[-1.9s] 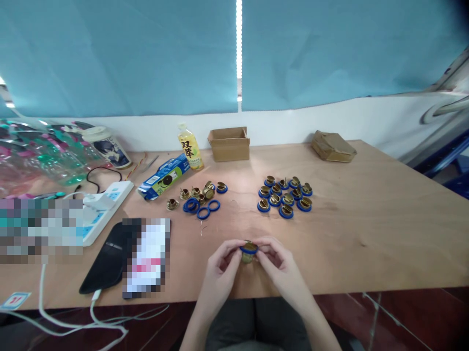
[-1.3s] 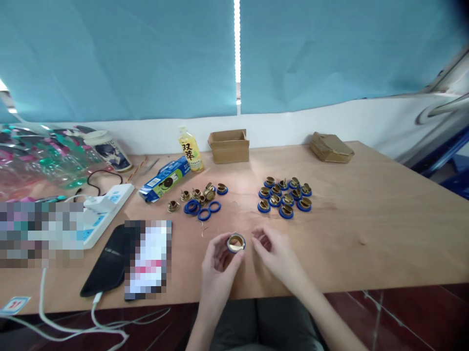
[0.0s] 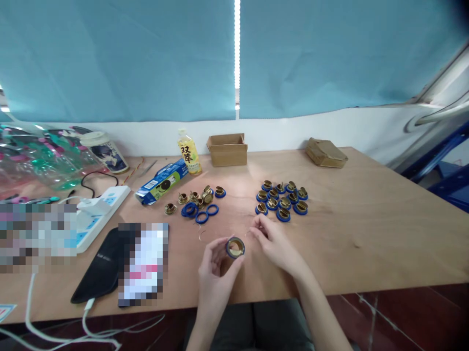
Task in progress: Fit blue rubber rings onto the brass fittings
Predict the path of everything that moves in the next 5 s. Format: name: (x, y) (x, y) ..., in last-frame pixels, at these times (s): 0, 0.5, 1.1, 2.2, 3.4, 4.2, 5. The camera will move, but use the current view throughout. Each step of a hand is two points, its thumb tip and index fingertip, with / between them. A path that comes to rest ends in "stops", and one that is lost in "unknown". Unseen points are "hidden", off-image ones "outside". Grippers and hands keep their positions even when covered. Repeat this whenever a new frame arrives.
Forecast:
brass fitting with blue ring: (234, 248) (241, 252) (247, 260) (245, 261) (243, 261) (244, 260) (240, 255)
thin metal pin: (250, 229) (259, 245) (258, 252) hidden hidden hidden hidden
left hand: (240, 255)/(227, 241) (246, 260)/(235, 244) (253, 268)/(246, 250) (253, 267)/(245, 252) (248, 268)/(239, 254) (238, 260)/(242, 251) (240, 259)/(240, 244)
right hand: (252, 226)/(254, 232) (261, 246)/(260, 248) (256, 244)/(259, 255) (248, 259)/(256, 261) (245, 262)/(253, 266) (245, 247)/(249, 263) (247, 255)/(241, 260)

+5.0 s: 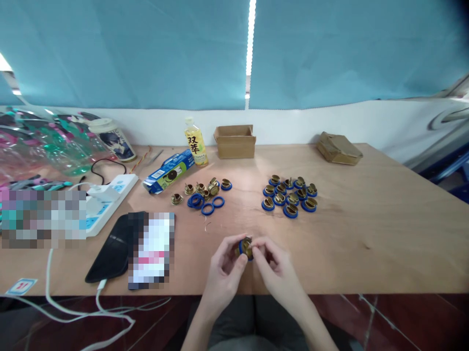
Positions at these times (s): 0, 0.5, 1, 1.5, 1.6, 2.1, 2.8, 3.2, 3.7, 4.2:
brass fitting with blue ring: (245, 249) (243, 251) (260, 245) (278, 214) stops
brass fitting: (213, 190) (213, 190) (213, 190) (213, 190) (213, 190) (212, 214) (209, 258) (228, 261) (255, 246) (254, 248)
blue rubber ring: (218, 202) (218, 202) (218, 202) (218, 202) (218, 202) (218, 202) (218, 202) (226, 200) (274, 245) (253, 246)
left hand: (246, 253)/(246, 238) (250, 255)/(247, 240) (262, 251)/(261, 235) (269, 229)/(264, 213) (245, 224)/(245, 215) (214, 188)/(213, 190) (211, 248)/(209, 235) (220, 251)/(231, 247) (250, 233)/(249, 229) (244, 237)/(251, 226)
right hand: (253, 249)/(247, 253) (254, 256)/(248, 258) (297, 242)/(289, 243) (298, 244)/(289, 244) (296, 244)/(288, 245) (292, 245)/(284, 246) (229, 215)/(225, 209) (226, 202)/(227, 196) (273, 254)/(273, 236) (259, 256)/(252, 237)

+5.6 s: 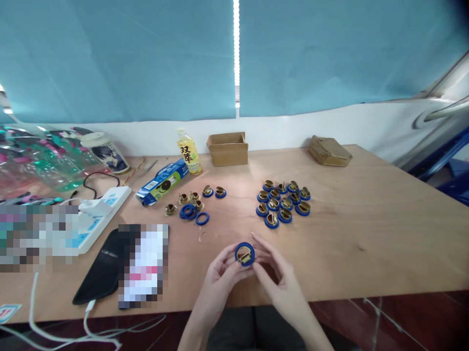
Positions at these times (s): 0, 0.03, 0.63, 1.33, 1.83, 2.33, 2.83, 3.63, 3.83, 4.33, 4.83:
brass fitting: (245, 256) (245, 256) (252, 258) (252, 262) (252, 267) (254, 277) (251, 274) (253, 266) (256, 263) (246, 252) (199, 259)
blue rubber ring: (245, 254) (245, 254) (252, 256) (252, 261) (252, 266) (254, 273) (251, 273) (253, 265) (254, 256) (246, 255) (199, 261)
left hand: (242, 260)/(245, 246) (242, 260)/(245, 246) (252, 265)/(253, 251) (253, 270)/(251, 251) (247, 262)/(254, 257) (250, 268)/(254, 266) (248, 265)/(250, 264) (249, 265)/(254, 262) (249, 263)/(254, 256) (249, 265)/(243, 241) (208, 265)/(192, 253)
right hand: (255, 264)/(253, 239) (257, 261)/(254, 240) (262, 256)/(253, 260) (260, 262)/(258, 275) (260, 262)/(259, 280) (259, 264)/(258, 278) (256, 265)/(252, 276) (260, 258)/(252, 264) (263, 255)/(254, 254) (257, 261)/(253, 245) (235, 252)/(232, 245)

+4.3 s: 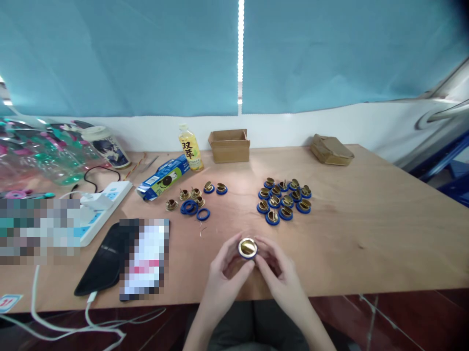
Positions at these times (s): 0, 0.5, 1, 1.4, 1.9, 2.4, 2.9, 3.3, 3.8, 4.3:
brass fitting: (247, 248) (200, 254) (182, 260) (181, 263) (184, 263) (222, 255) (228, 246) (232, 247) (240, 255) (243, 258)
blue rubber ring: (247, 251) (200, 256) (183, 262) (182, 265) (185, 265) (222, 257) (229, 248) (232, 248) (241, 255) (243, 258)
thin metal pin: (204, 228) (204, 228) hidden hidden hidden (237, 252) (239, 251) (246, 243) (254, 253) hidden
left hand: (249, 260)/(243, 237) (209, 260)/(193, 248) (191, 265)/(174, 256) (189, 267)/(173, 258) (193, 267)/(177, 258) (227, 261)/(217, 251) (234, 251)/(224, 241) (238, 254)/(227, 240) (244, 264)/(230, 245) (242, 269)/(239, 251)
right hand: (257, 256)/(253, 241) (235, 248)/(232, 241) (198, 243)/(203, 226) (200, 237)/(201, 223) (208, 240)/(211, 228) (242, 249)/(246, 242) (244, 248)/(246, 245) (245, 242)/(254, 251) (256, 247)/(257, 256) (247, 254)/(253, 260)

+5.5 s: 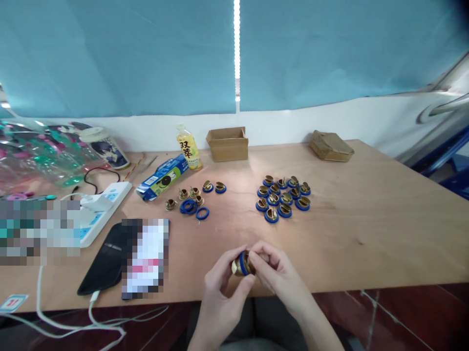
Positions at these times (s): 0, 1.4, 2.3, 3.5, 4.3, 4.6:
brass fitting: (242, 264) (245, 270) (245, 262) (252, 228) (255, 216) (255, 216)
blue rubber ring: (243, 263) (244, 267) (243, 262) (252, 230) (255, 218) (255, 218)
left hand: (249, 273)/(248, 251) (250, 272)/(251, 257) (246, 272)/(244, 249) (257, 232)/(255, 224) (199, 202)/(196, 196) (201, 199)/(198, 198)
right hand: (250, 253)/(253, 267) (246, 256)/(252, 275) (254, 257)/(251, 268) (284, 250)/(283, 252) (282, 250)/(281, 254) (258, 247)/(254, 250)

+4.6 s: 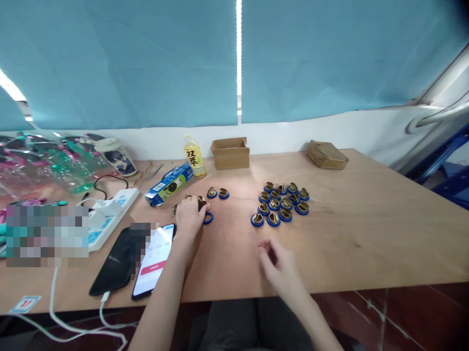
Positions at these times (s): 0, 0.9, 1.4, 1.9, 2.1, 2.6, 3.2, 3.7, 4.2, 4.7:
brass fitting: (202, 205) (225, 237) (242, 244) (247, 246) (246, 247) (246, 246) (247, 250) (247, 246) (249, 244) (251, 247)
blue rubber ring: (207, 217) (232, 204) (251, 243) (246, 245) (245, 245) (246, 246) (247, 250) (246, 246) (249, 245) (251, 247)
left hand: (206, 204)/(202, 203) (223, 238)/(221, 228) (248, 251)/(238, 232) (243, 252)/(240, 234) (244, 250)/(240, 234) (241, 247)/(240, 235) (245, 252)/(244, 238) (240, 249)/(244, 238) (247, 250)/(248, 237) (250, 253)/(252, 243)
right hand: (261, 248)/(257, 251) (237, 212)/(233, 212) (254, 252)/(253, 234) (250, 253)/(244, 236) (249, 254)/(242, 237) (252, 250)/(244, 240) (254, 254)/(246, 242) (254, 249)/(246, 243) (256, 245)/(249, 241) (258, 253)/(250, 242)

